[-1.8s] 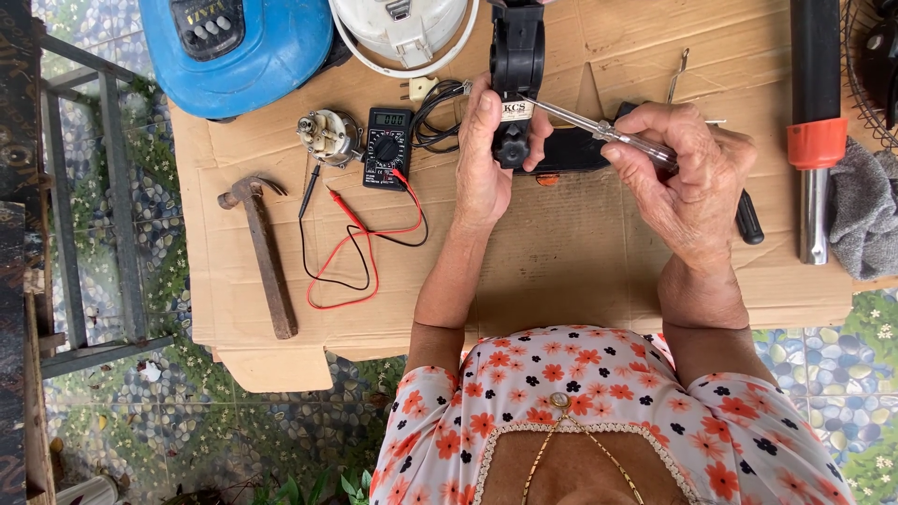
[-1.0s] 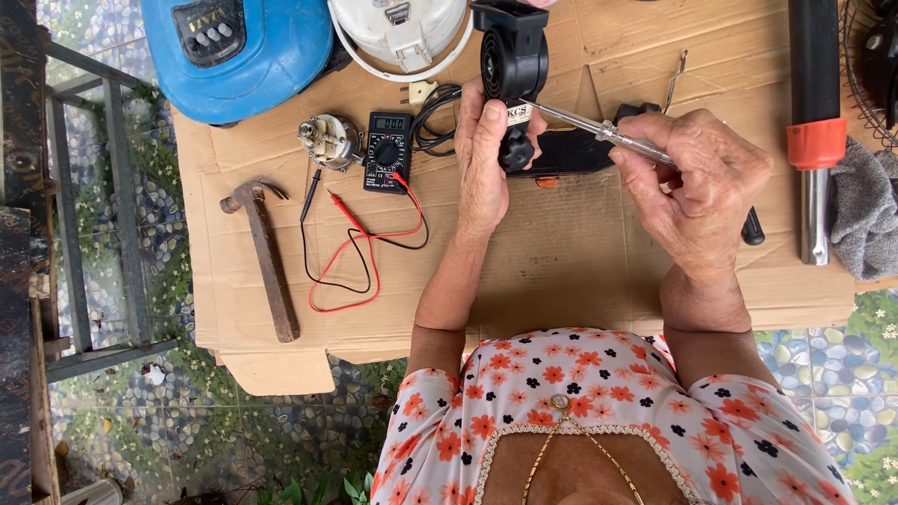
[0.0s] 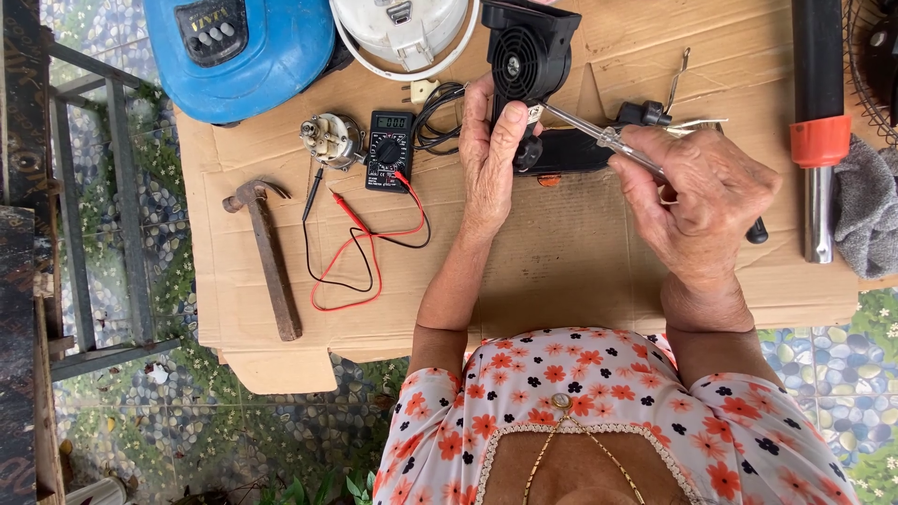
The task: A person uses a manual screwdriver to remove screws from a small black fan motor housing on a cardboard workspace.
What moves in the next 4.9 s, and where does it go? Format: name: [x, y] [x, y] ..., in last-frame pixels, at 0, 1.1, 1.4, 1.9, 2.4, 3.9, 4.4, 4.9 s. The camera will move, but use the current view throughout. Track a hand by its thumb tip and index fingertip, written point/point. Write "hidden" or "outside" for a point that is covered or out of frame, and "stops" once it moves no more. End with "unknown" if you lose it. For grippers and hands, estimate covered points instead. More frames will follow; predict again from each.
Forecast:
small black plastic fan housing: [526, 76] [519, 81] [516, 82] [510, 91] [518, 94] [515, 99] [481, 120] [474, 131]
clear-handled tester screwdriver: [609, 139] [619, 133] [627, 124] [618, 133] [619, 136] [601, 110] [586, 106] [565, 118]
left hand: [519, 111]/[512, 74] [493, 104]/[513, 85] [486, 100]/[534, 81] [461, 94]/[539, 83] [465, 96]/[550, 89] [479, 102]/[525, 109] [443, 130]/[508, 112] [439, 141]/[500, 124]
right hand: [606, 149]/[625, 137] [616, 139]/[636, 125] [623, 133]/[650, 121] [611, 145]/[639, 126] [617, 148]/[640, 128] [601, 117]/[632, 98] [587, 115]/[610, 100] [565, 128]/[585, 112]

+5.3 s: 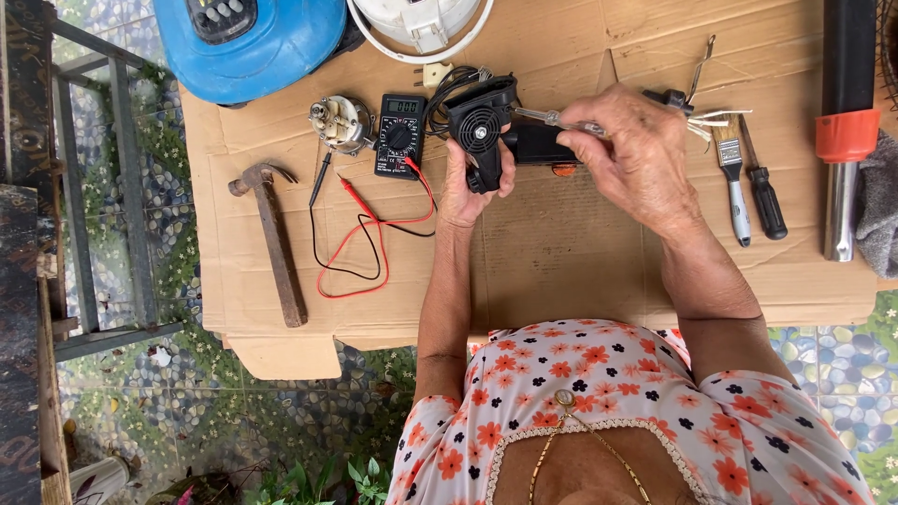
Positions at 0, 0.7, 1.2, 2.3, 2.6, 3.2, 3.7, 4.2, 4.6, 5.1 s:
small black plastic fan housing: [480, 129] [470, 136] [461, 142] [462, 148] stops
clear-handled tester screwdriver: [557, 119] [542, 122] [530, 130] [534, 129] [529, 133] [530, 134] [530, 133] [532, 133] [535, 129] [527, 133]
left hand: [446, 141]/[502, 124] [439, 150]/[489, 132] [421, 153]/[481, 150] [424, 154]/[481, 158] [427, 154]/[481, 150] stops
right hand: [557, 132]/[564, 123] [549, 132]/[562, 112] [548, 142]/[543, 126] [555, 141]/[546, 127] [554, 144]/[542, 132] [560, 144]/[544, 138] [563, 142]/[543, 137] [552, 139]/[548, 126] [558, 138]/[553, 130] [547, 141]/[541, 131]

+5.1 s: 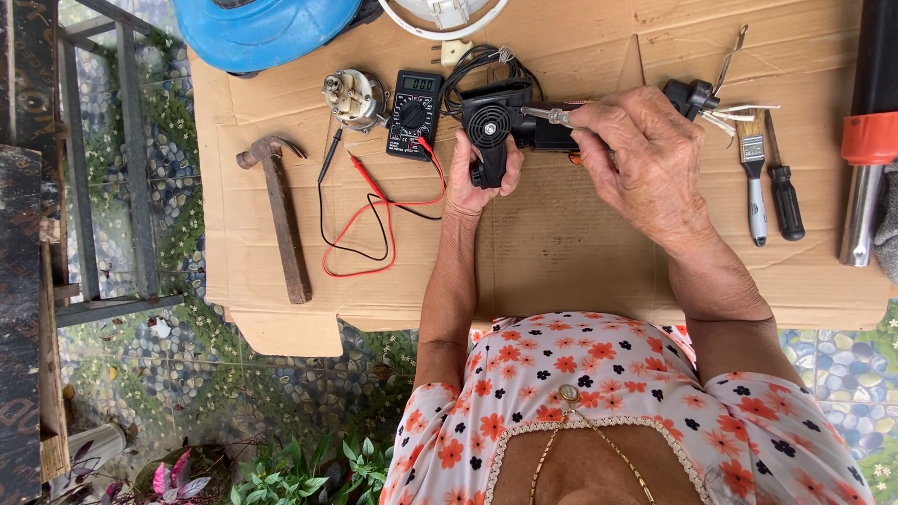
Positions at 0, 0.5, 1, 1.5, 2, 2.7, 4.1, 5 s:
small black plastic fan housing: [490, 128] [490, 128] [485, 128] [489, 129] [489, 130] [492, 131] [487, 136] [504, 163]
clear-handled tester screwdriver: [560, 116] [558, 118] [559, 121] [556, 122] [547, 128] [556, 124] [574, 116] [594, 141]
left hand: [453, 129]/[505, 133] [452, 130]/[506, 138] [448, 130]/[505, 128] [451, 130]/[508, 136] [448, 132]/[511, 143] [451, 133]/[513, 140] [449, 135]/[505, 136] [455, 172]/[513, 146]
right hand: [581, 127]/[576, 115] [578, 128]/[577, 117] [580, 130]/[579, 120] [578, 133]/[573, 123] [558, 137]/[561, 126] [568, 141]/[572, 121] [590, 123]/[595, 114] [614, 143]/[618, 135]

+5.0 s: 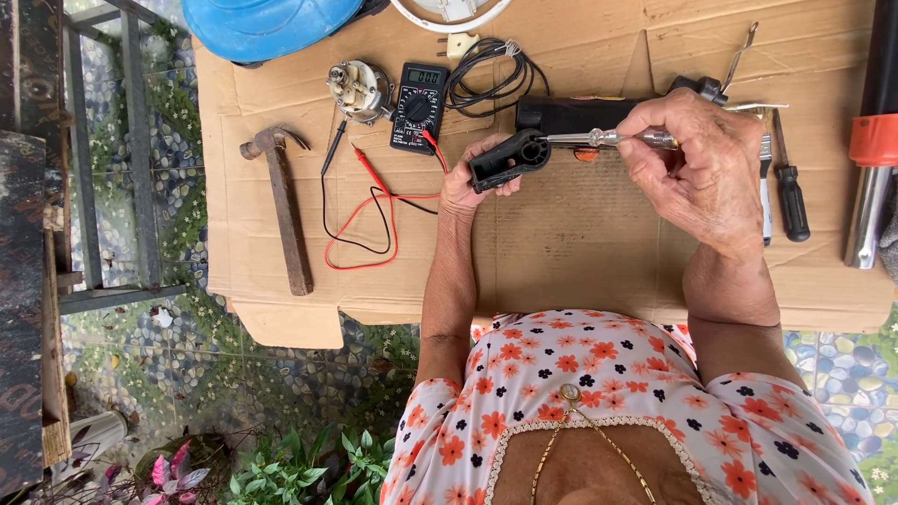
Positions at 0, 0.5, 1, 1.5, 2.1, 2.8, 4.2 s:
small black plastic fan housing: [508, 159] [517, 163] [502, 156] [504, 153] [511, 133] [516, 115] [472, 109]
clear-handled tester screwdriver: [602, 137] [597, 145] [579, 138] [581, 134] [622, 105] [485, 145] [543, 106]
left hand: [459, 167]/[518, 142] [465, 173]/[536, 128] [460, 163]/[505, 143] [458, 160]/[508, 144] [459, 139]/[505, 117] [495, 141]/[512, 126] [432, 111]/[483, 105]
right hand: [622, 140]/[626, 132] [604, 154]/[616, 140] [592, 145]/[602, 128] [595, 140]/[603, 126] [664, 111]/[672, 97] [540, 149]/[520, 132] [582, 101]/[579, 87]

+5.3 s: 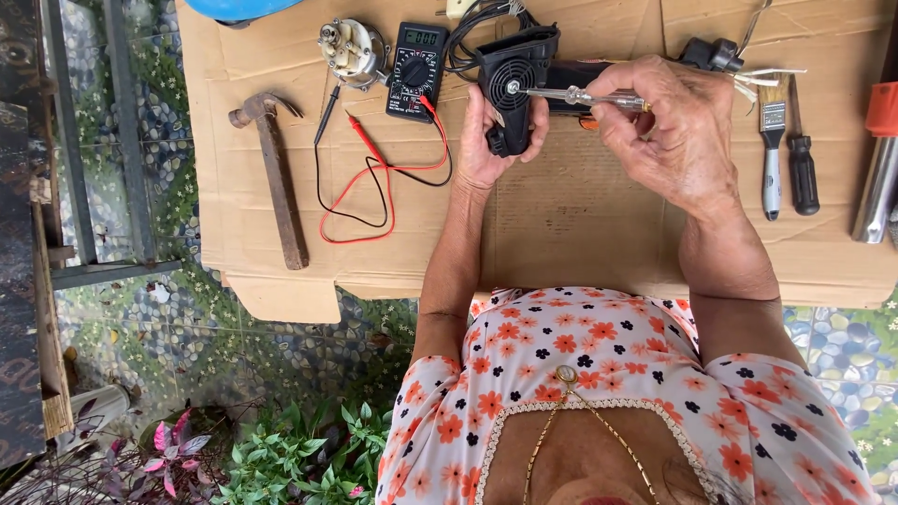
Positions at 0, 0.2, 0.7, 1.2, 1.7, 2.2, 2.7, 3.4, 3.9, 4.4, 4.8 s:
small black plastic fan housing: [514, 87] [515, 88] [513, 85] [529, 85] [527, 76] [525, 71] [521, 70] [521, 68] [523, 66] [522, 67] [512, 66]
clear-handled tester screwdriver: [579, 95] [581, 96] [574, 112] [571, 113] [562, 106] [563, 97] [576, 102] [568, 99] [560, 102] [551, 107] [562, 105]
left hand: [468, 85]/[531, 90] [470, 86]/[531, 88] [469, 85]/[529, 88] [490, 90]/[523, 64] [503, 94]/[511, 46] [512, 96]/[505, 42] [507, 95]/[500, 42] [512, 97]/[499, 41] [517, 99]/[497, 40] [519, 100]/[492, 43] [506, 95]/[481, 43]
right hand: [601, 107]/[599, 95] [603, 109]/[601, 97] [592, 118]/[597, 107] [590, 120]/[592, 110] [586, 115]/[581, 106] [586, 109]/[578, 98] [598, 112]/[595, 108] [580, 105]/[588, 98] [573, 107]/[576, 102] [562, 117]/[568, 111] [575, 112]/[581, 113]

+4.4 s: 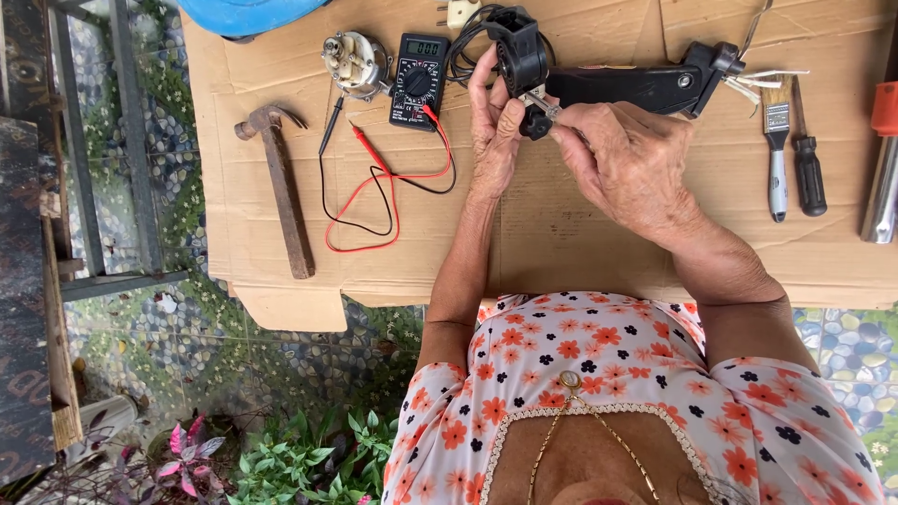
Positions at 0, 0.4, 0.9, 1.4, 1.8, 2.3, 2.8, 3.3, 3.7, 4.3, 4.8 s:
small black plastic fan housing: [523, 72] [514, 70] [521, 75] [521, 72] [517, 72] [514, 70] [518, 74] [509, 66] [506, 66] [501, 59] [491, 57]
clear-handled tester screwdriver: [553, 112] [564, 109] [551, 99] [558, 93] [543, 91] [542, 103] [558, 77] [540, 85] [550, 80] [535, 96] [537, 93]
left hand: [521, 104]/[494, 48] [508, 99]/[483, 48] [516, 104]/[491, 48] [526, 104]/[491, 51] [511, 101]/[487, 49] [511, 100]/[484, 51] [518, 101]/[487, 52] [503, 93]/[476, 48] [499, 93]/[478, 44] [491, 84]/[472, 38] [481, 84]/[464, 34]
right hand: [564, 122]/[569, 116] [577, 116]/[583, 118] [564, 117]/[566, 104] [555, 108]/[584, 85] [555, 115]/[552, 102] [553, 130]/[548, 114] [568, 83]/[571, 77] [557, 102]/[549, 83] [550, 91]/[562, 73] [537, 107]/[548, 96] [562, 112]/[550, 96]

